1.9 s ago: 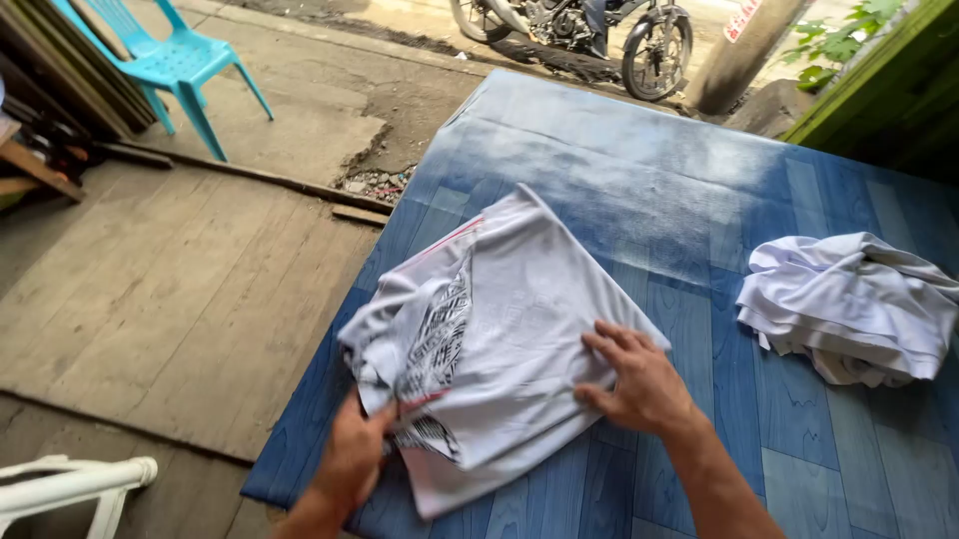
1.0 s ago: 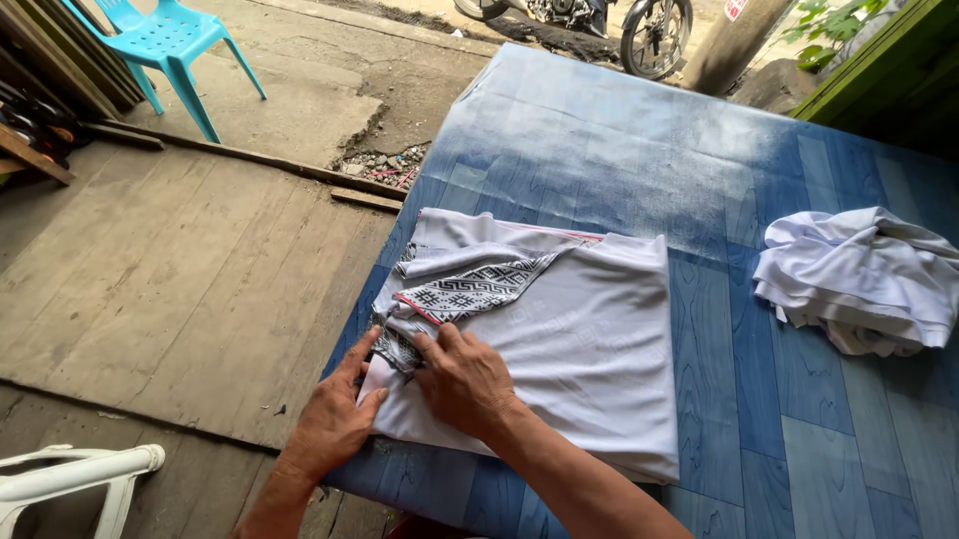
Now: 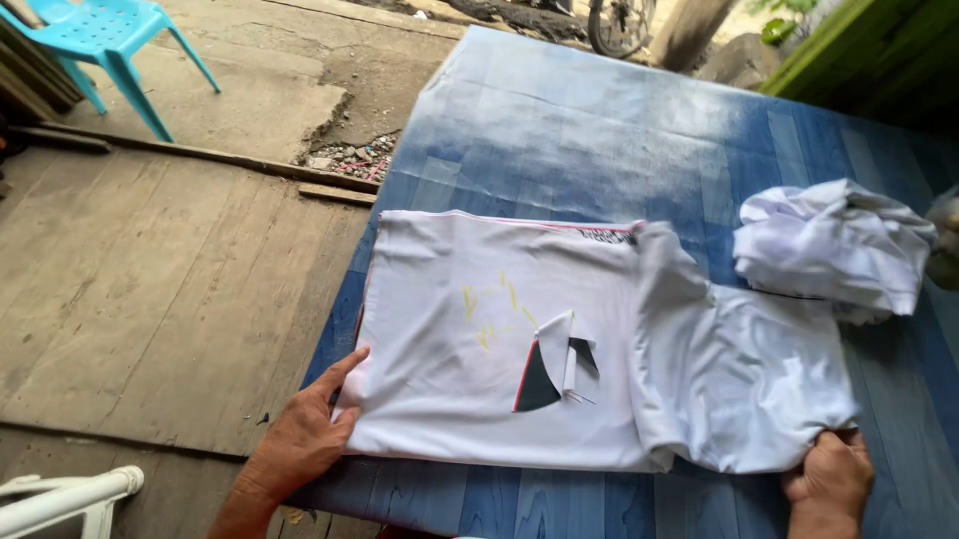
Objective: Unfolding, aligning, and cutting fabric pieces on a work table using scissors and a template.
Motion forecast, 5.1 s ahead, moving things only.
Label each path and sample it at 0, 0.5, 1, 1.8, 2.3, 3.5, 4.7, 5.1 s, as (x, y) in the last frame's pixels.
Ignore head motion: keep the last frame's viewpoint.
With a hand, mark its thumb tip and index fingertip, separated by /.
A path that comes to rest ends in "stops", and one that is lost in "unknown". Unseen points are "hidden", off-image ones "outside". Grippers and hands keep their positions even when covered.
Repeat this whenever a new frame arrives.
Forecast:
white shirt fabric panels with yellow chalk marks: (592, 352) (621, 363) (590, 313) (592, 280) (562, 189) (588, 119) stops
left hand: (348, 413)/(366, 348) (390, 355)/(392, 311) (474, 260)/(482, 224) (492, 280)/(499, 286) (510, 173)/(512, 146) unknown
right hand: (814, 436)/(833, 402) (821, 450)/(891, 452) (762, 432)/(785, 410) (668, 427)/(718, 381) (654, 274)/(641, 243) outside unknown

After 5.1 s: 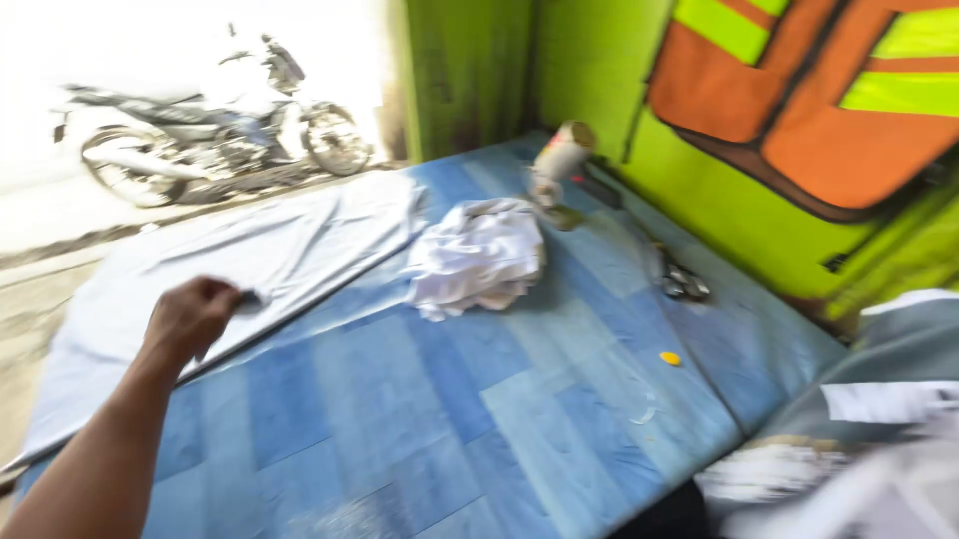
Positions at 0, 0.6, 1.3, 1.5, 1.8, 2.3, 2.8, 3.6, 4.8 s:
crumpled white fabric pile: (477, 258) (477, 258) (477, 258) (477, 258) (471, 260) (481, 239) stops
dark NMR1 fabric panel with white back: (839, 412) (256, 414) (210, 494) (214, 493) (242, 478) (242, 487) (241, 492) (207, 535) (191, 488)
dark flag-print fabric panel with white back: (869, 502) (348, 529) (314, 522) (373, 475) (503, 404) stops
left hand: (234, 300)/(234, 307) (118, 492)/(136, 491) outside/(251, 529) (226, 524)/(215, 492) (246, 494)/(246, 481) (225, 502)/(219, 516) (196, 506)/(202, 507) (278, 428)/(284, 428) outside
right hand: (832, 331)/(853, 285) (446, 385)/(410, 346) (403, 410)/(411, 429) (430, 360)/(424, 368) (459, 332)/(452, 298) (450, 294)/(451, 264) (539, 377)/(541, 374) (363, 458)/(340, 390) (460, 340)/(453, 342)

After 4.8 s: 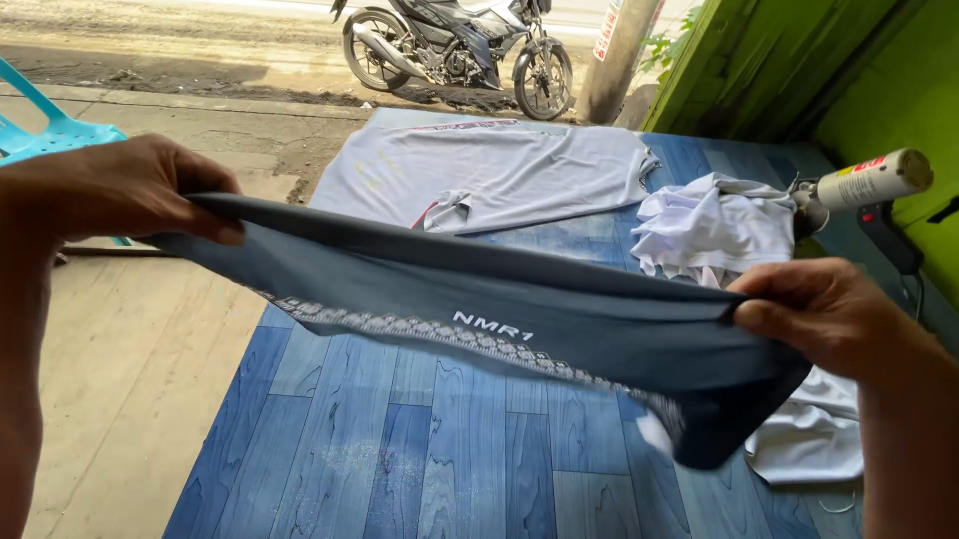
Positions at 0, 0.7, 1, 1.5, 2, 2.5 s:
dark NMR1 fabric panel with white back: (487, 314) (470, 378) (445, 404) (441, 390) (449, 392) (486, 403)
dark flag-print fabric panel with white back: (809, 431) (809, 431) (809, 431) (794, 392) stops
left hand: (238, 236)/(230, 242) (336, 377)/(335, 333) (297, 429)/(281, 385) (341, 377)/(335, 336) (569, 369)/(568, 327) (584, 368)/(589, 332)
right hand: (739, 311)/(721, 309) (605, 431)/(604, 397) (673, 458)/(669, 429) (683, 376)/(675, 342) (677, 495)/(677, 456) (735, 497)/(750, 464)

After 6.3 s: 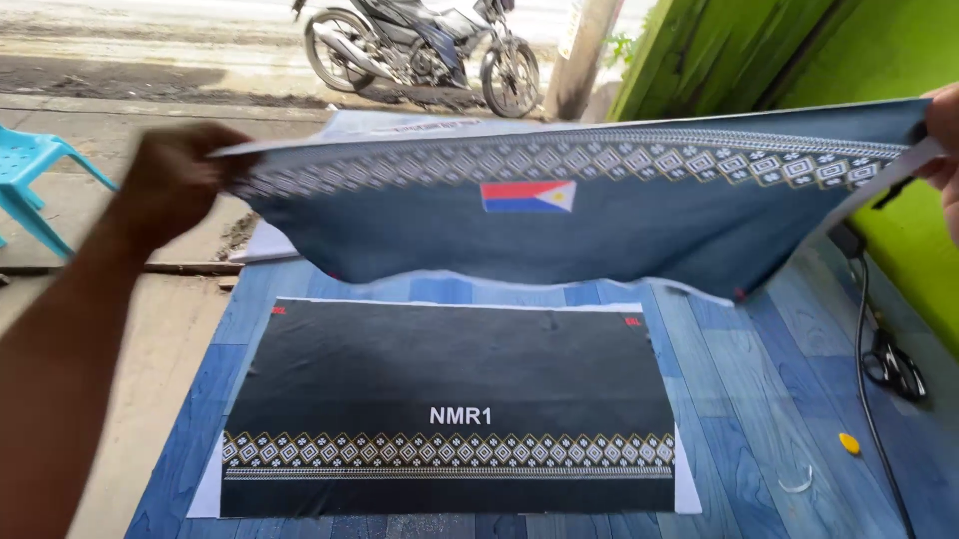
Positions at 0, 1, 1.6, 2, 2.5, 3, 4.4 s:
dark flag-print fabric panel with white back: (562, 202) (467, 388) (460, 384) (462, 386) (462, 382) (458, 387) (467, 387)
left hand: (251, 164)/(261, 155) (233, 449)/(265, 430) (190, 413)/(220, 399) (211, 428)/(243, 417) (208, 425)/(238, 416) (204, 431)/(231, 419) (198, 433)/(226, 422)

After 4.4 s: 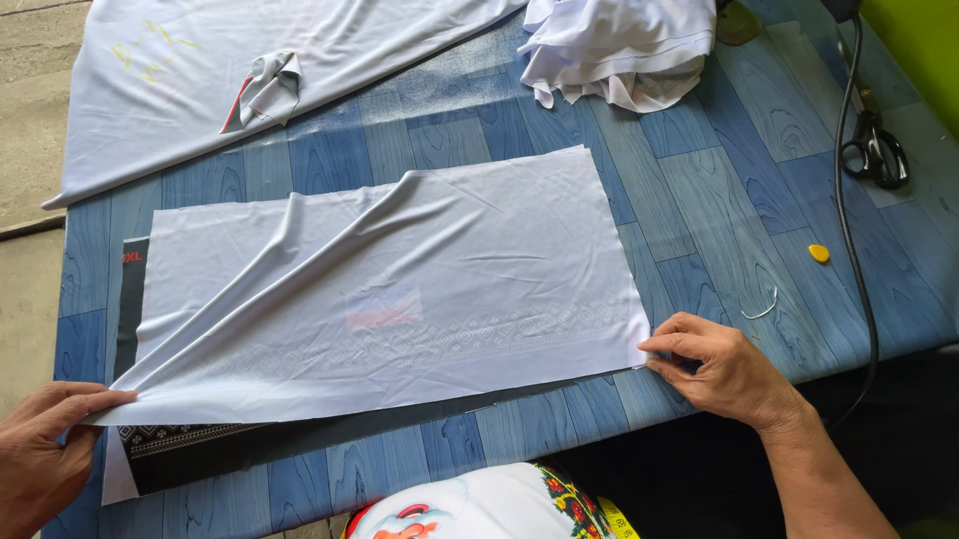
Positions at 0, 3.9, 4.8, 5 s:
dark NMR1 fabric panel with white back: (247, 445) (308, 418) (412, 344) (410, 344)
left hand: (98, 411)/(126, 392) outside (176, 274)/(178, 271) (169, 267)/(169, 274)
right hand: (649, 364)/(639, 351) (839, 207)/(835, 240) (588, 280)/(563, 258) (584, 307)/(585, 297)

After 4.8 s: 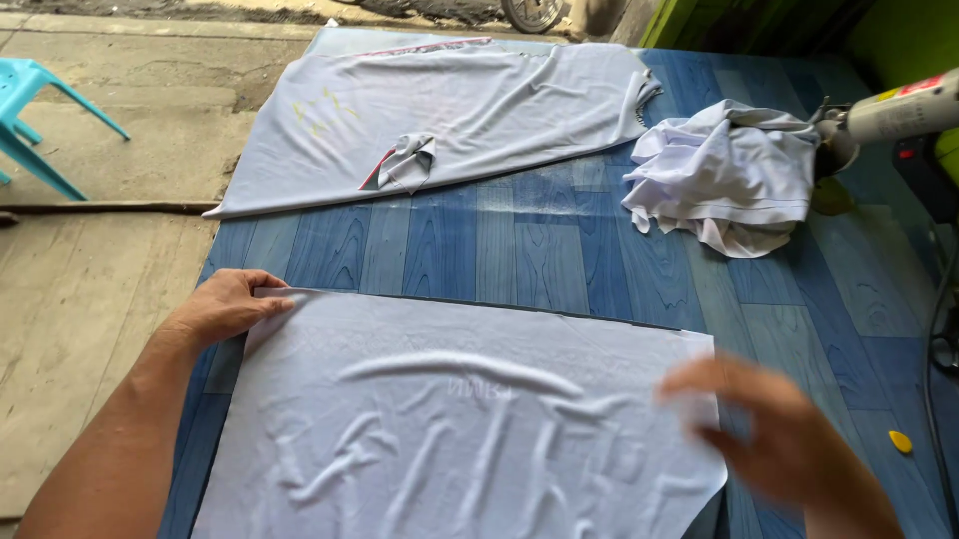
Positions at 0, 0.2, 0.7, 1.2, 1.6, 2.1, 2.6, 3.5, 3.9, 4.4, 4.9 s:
left hand: (289, 303)/(288, 299) (284, 295)/(280, 300) (284, 297)/(283, 299) (284, 295)/(282, 303) (279, 299)/(281, 301) (448, 300)/(451, 293) (532, 315)/(527, 310) (529, 317)/(530, 315) (526, 317)/(529, 319) (535, 313)/(529, 310) (513, 294)/(519, 285)
right hand: (688, 429)/(664, 399) (692, 461)/(691, 450) (715, 343)/(712, 330) (655, 334)/(658, 315) (624, 331)/(633, 308) (614, 330)/(619, 321) (614, 328)/(619, 326) (617, 322)/(618, 323) (613, 327)/(617, 325) (610, 326)/(613, 321) (548, 378)/(547, 328)

